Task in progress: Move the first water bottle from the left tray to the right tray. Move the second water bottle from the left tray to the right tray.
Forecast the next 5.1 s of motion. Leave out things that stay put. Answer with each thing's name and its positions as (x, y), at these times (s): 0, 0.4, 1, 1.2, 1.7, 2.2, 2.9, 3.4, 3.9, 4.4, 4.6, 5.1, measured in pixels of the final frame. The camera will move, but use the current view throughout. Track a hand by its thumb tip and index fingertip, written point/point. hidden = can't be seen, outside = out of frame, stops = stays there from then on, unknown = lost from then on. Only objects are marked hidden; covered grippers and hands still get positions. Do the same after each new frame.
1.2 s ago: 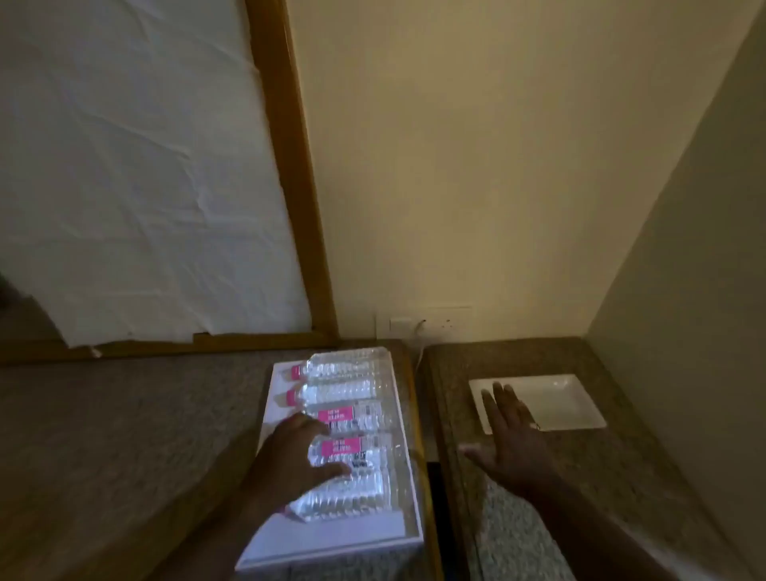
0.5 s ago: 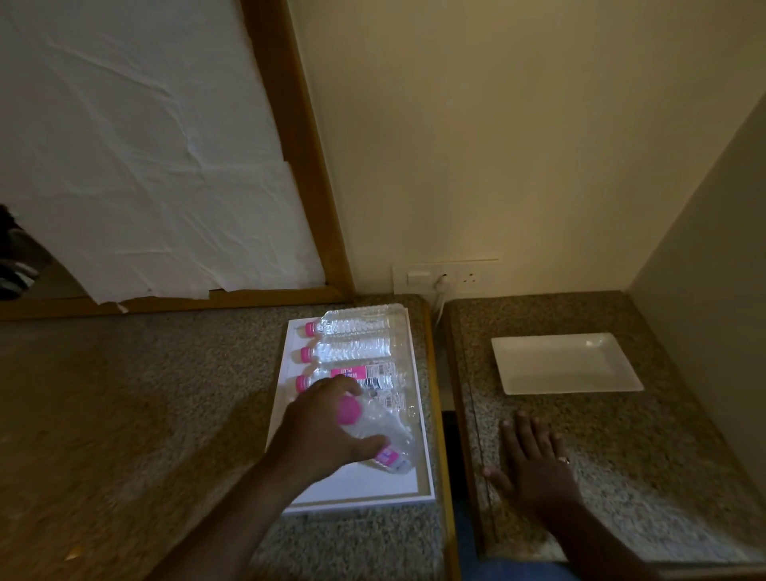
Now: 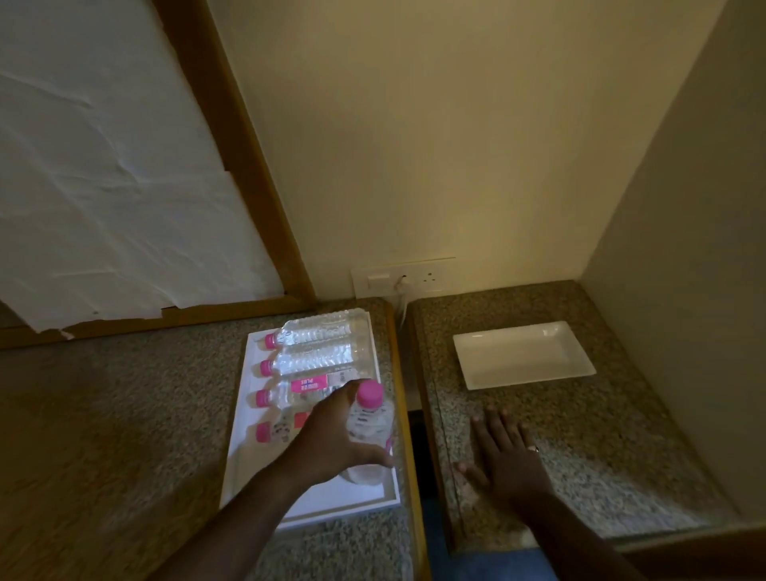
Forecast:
clear water bottle with pink cap: (369, 434) (461, 345) (579, 319) stops
clear water bottle with pink cap: (305, 423) (305, 423) (305, 423) (305, 423) (305, 423) (305, 423) (330, 423) (355, 398) (359, 389) (531, 320) (535, 325) (536, 328)
left hand: (401, 465)/(385, 388) (495, 367)/(464, 324) (603, 339)/(576, 296) (607, 341)/(574, 297) (522, 377)/(491, 323) (322, 455)/(303, 405) (339, 406)/(302, 394) (394, 377)/(369, 367) (390, 396)/(364, 347) (564, 340)/(542, 297) (567, 342)/(538, 301) (557, 359)/(529, 298)
right hand: (460, 460)/(480, 412) (547, 435)/(580, 399) (561, 429)/(595, 391) (560, 428)/(596, 390) (553, 430)/(588, 391) (453, 465)/(471, 419) (446, 467)/(464, 420) (447, 467)/(464, 418) (481, 461)/(503, 410) (556, 434)/(584, 395) stops

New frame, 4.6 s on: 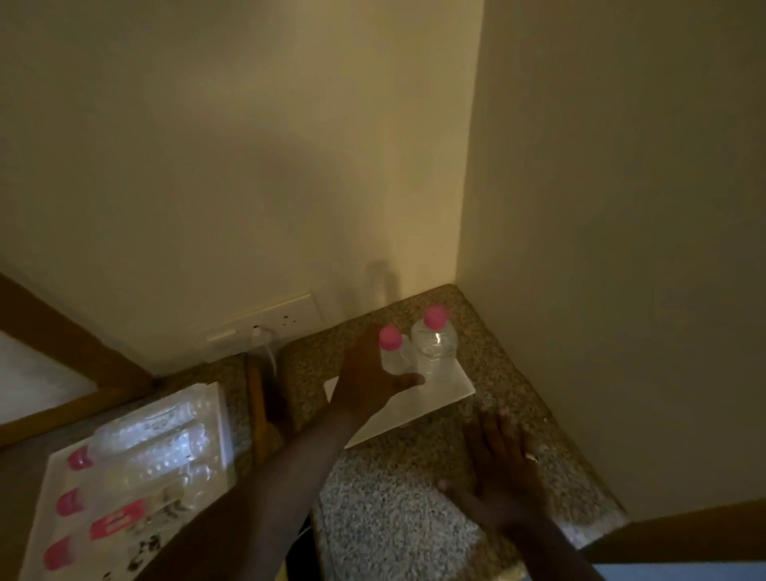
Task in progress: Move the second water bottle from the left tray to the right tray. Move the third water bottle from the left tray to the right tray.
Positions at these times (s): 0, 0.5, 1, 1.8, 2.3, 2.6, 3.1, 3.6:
clear water bottle with pink cap: (127, 519) (127, 519) (127, 519) outside (86, 576) (118, 552) (148, 498) (341, 377)
left hand: (426, 377)/(394, 333) (418, 401)/(383, 332) (185, 556)/(156, 496) outside (133, 528)/(93, 505) (179, 547)/(137, 487) (202, 484)/(148, 437) (380, 393)/(344, 354)
right hand: (438, 482)/(466, 421) (440, 482)/(468, 420) (375, 516)/(396, 461) (344, 532)/(372, 468) (337, 539)/(367, 468) (341, 534)/(371, 467) (391, 524)/(419, 454) (449, 490)/(471, 425)

